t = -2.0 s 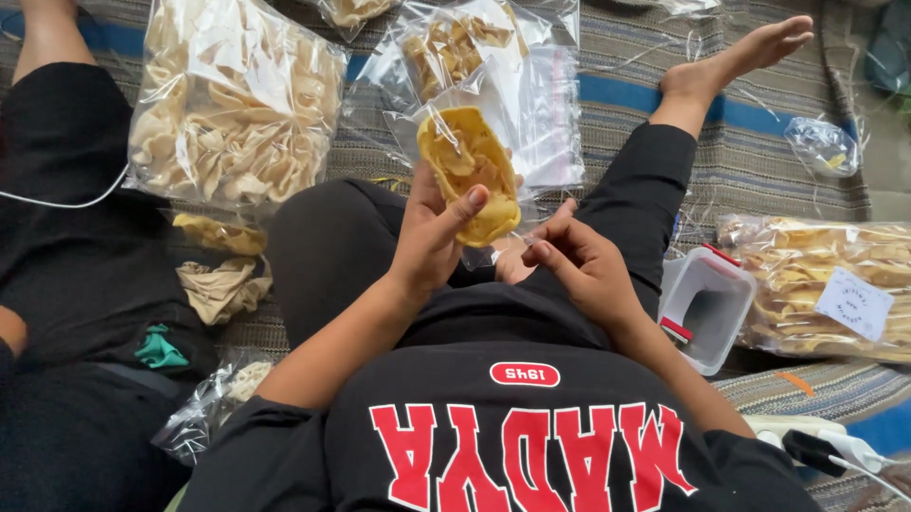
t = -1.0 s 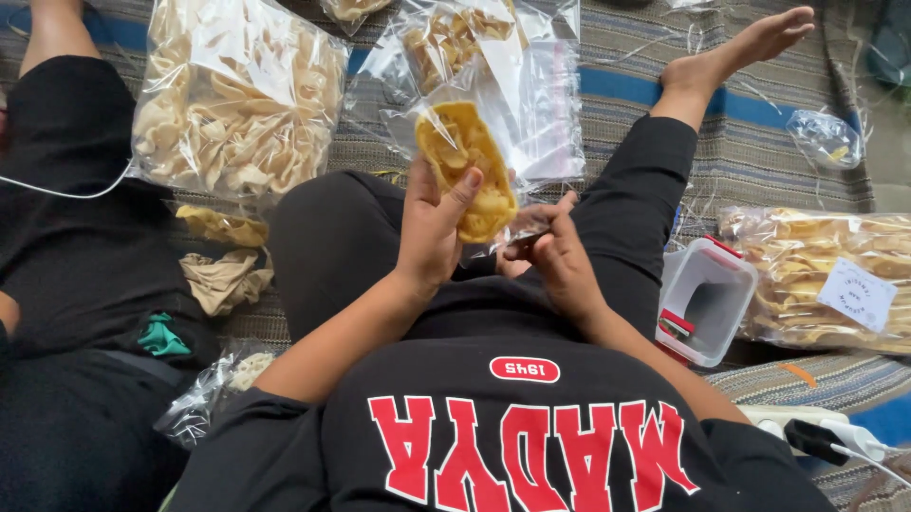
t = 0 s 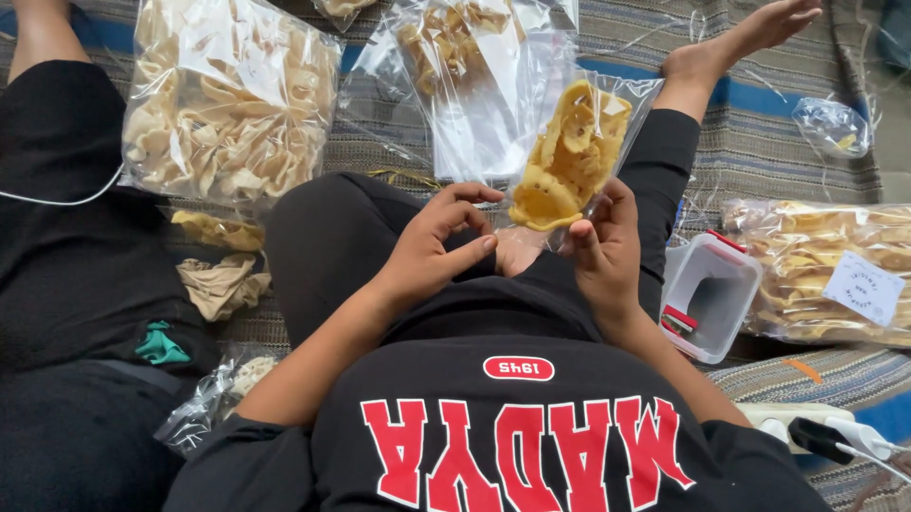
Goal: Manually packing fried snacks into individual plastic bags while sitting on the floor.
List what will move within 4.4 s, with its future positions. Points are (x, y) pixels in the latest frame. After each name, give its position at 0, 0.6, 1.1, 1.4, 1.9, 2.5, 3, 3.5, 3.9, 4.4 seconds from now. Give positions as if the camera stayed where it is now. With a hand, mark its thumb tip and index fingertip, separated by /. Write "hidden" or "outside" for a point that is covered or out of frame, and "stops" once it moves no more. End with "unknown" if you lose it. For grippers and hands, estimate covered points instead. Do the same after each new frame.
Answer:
small clear packet of yellow fried crackers: (572, 156) (572, 160) (469, 202) (463, 200) (473, 209) (483, 208) (460, 198) (455, 203) (453, 199) (513, 190)
left hand: (495, 241)/(489, 242) (485, 240)/(477, 243) (489, 208)/(480, 177) (474, 199)/(471, 167) (481, 209)/(470, 179) (495, 215)/(478, 177) (469, 198)/(453, 170) (462, 196)/(458, 169) (464, 208)/(455, 182) (456, 200)/(485, 169)
right hand: (585, 228)/(594, 175) (573, 234)/(591, 177) (528, 262)/(536, 208) (526, 234)/(530, 234) (504, 268)/(511, 211) (507, 249)/(512, 217) (515, 234)/(524, 208) (527, 232)/(526, 224) (541, 226)/(540, 219) (509, 246)/(539, 180)

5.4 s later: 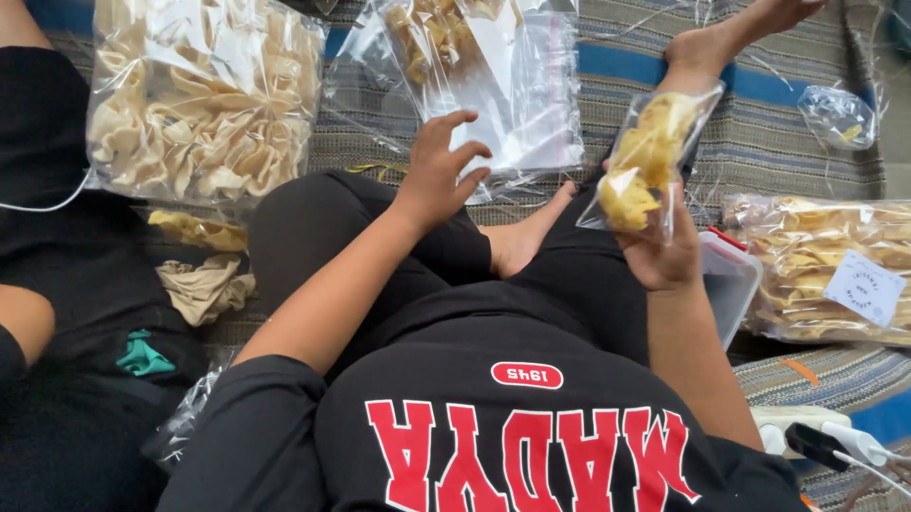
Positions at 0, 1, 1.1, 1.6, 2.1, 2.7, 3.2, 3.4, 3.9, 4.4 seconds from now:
small clear packet of yellow fried crackers: (648, 159) (626, 165) (616, 167) (609, 178) (508, 149) (460, 61) (462, 61) (457, 45) (477, 65) (476, 51)
large clear bag partly filled with snack packets: (458, 71) (465, 53) (466, 54) (463, 49) (460, 35) (450, 40) (457, 39) (455, 25) (470, 42) (467, 37)
left hand: (489, 168)/(484, 156) (473, 170)/(486, 161) (475, 167)/(492, 152) (476, 162)/(487, 154) (473, 151)/(504, 133) (468, 155)/(494, 144) (470, 152)/(499, 130) (465, 151)/(497, 124) (469, 153)/(495, 131) (474, 150)/(497, 136)
right hand: (675, 188)/(654, 154) (649, 187)/(642, 164) (644, 188)/(643, 162) (639, 185)/(622, 165) (508, 160)/(517, 135) (455, 90)/(493, 65) (446, 65)/(480, 62) (453, 65)/(512, 29) (462, 127)/(461, 92) (459, 102)/(458, 77)

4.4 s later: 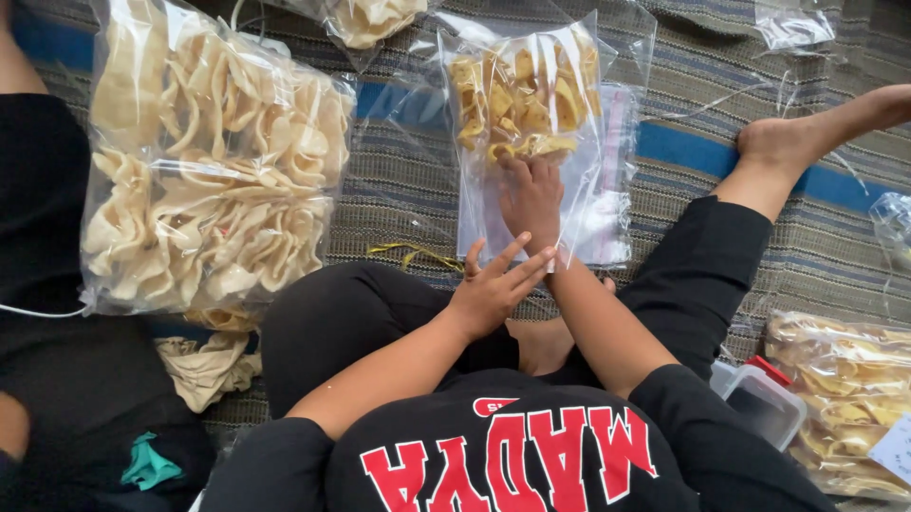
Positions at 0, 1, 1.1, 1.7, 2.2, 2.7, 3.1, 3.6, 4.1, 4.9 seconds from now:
small clear packet of yellow fried crackers: hidden hidden hidden hidden hidden (35, 428) (162, 410) (261, 450) (243, 443) (254, 379)
large clear bag partly filled with snack packets: (525, 138) (531, 147) (531, 161) (547, 251) stops
left hand: (519, 274)/(546, 263) (503, 262)/(539, 244) (504, 268)/(540, 247) (442, 297)/(466, 309) (245, 318)/(203, 299) (243, 304)/(236, 299) (249, 368)/(234, 343) (279, 454)/(241, 435) outside (252, 412)/(272, 384)
right hand: (502, 186)/(505, 162) (521, 259)/(544, 205) (530, 283)/(557, 235) (535, 324)/(523, 309) (536, 321)/(524, 307) (537, 325)/(526, 311) (535, 328)/(525, 314) stops

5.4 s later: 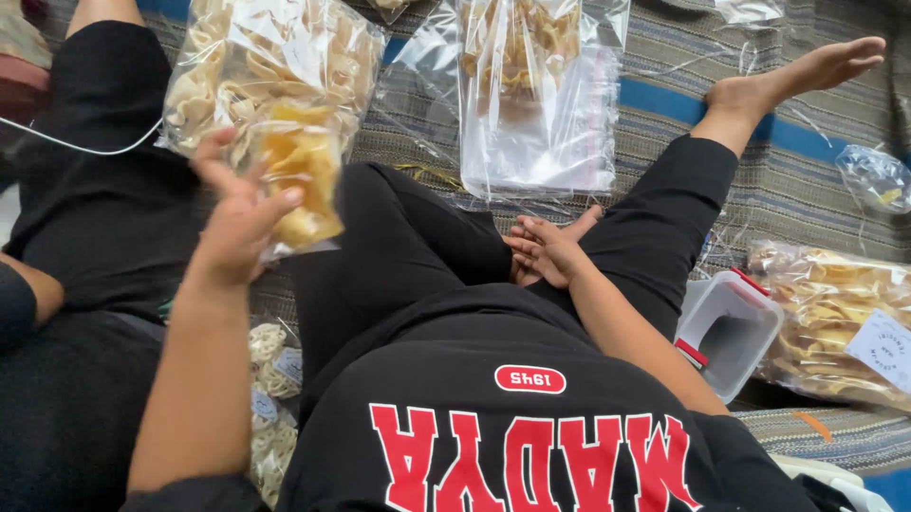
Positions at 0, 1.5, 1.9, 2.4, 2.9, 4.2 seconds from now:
small clear packet of yellow fried crackers: (300, 178) (507, 214) (504, 206) (512, 203) (548, 225) (561, 136)
large clear bag partly filled with snack packets: (527, 82) (527, 82) (527, 82) (527, 82) (527, 82) (526, 57)
left hand: (305, 187)/(233, 134) (476, 172)/(484, 182) (461, 160)/(478, 173) (486, 202)/(474, 178) (478, 177)/(471, 151) (490, 181)/(513, 155)
right hand: (526, 220)/(519, 217) (566, 197)/(561, 195) (562, 195)/(558, 199) (549, 206)/(545, 192) (577, 236)/(572, 213) (556, 167)/(578, 166)

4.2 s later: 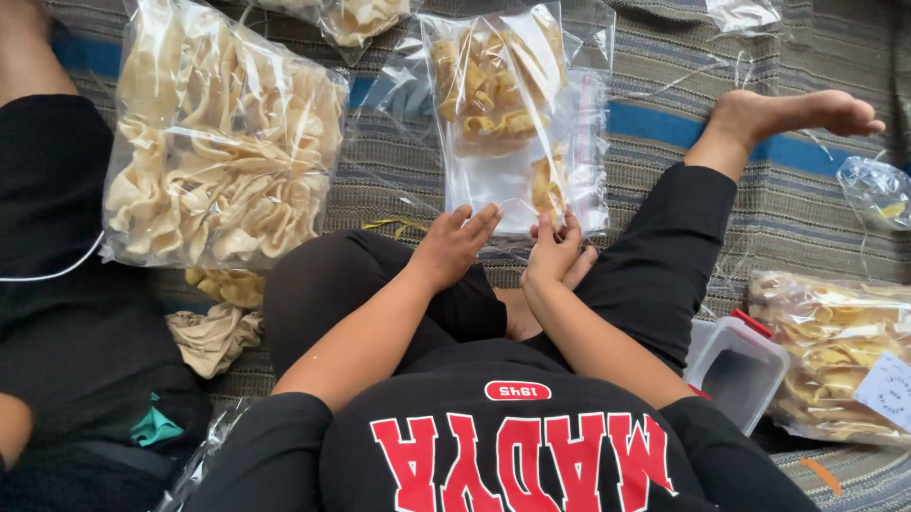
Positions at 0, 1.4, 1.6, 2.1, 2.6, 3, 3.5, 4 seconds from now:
small clear packet of yellow fried crackers: (548, 188) (570, 157) (570, 148) (564, 157) stops
small clear packet of yellow fried crackers: (225, 284) (225, 284) (225, 284) (225, 284) (225, 284) (221, 283) (199, 312) (407, 291)
left hand: (475, 240)/(497, 214) (474, 241)/(496, 213) (478, 246)/(500, 219) (400, 242)/(407, 214) (287, 387)/(284, 358) (258, 300)/(226, 277) (241, 305)/(216, 284) (360, 242)/(387, 228)
right hand: (545, 213)/(568, 209) (557, 205)/(585, 197) (560, 208)/(585, 203) (526, 273)/(519, 262) (513, 273)/(508, 265) (518, 274)/(516, 264) (516, 277)/(514, 268) (520, 279)/(505, 273)

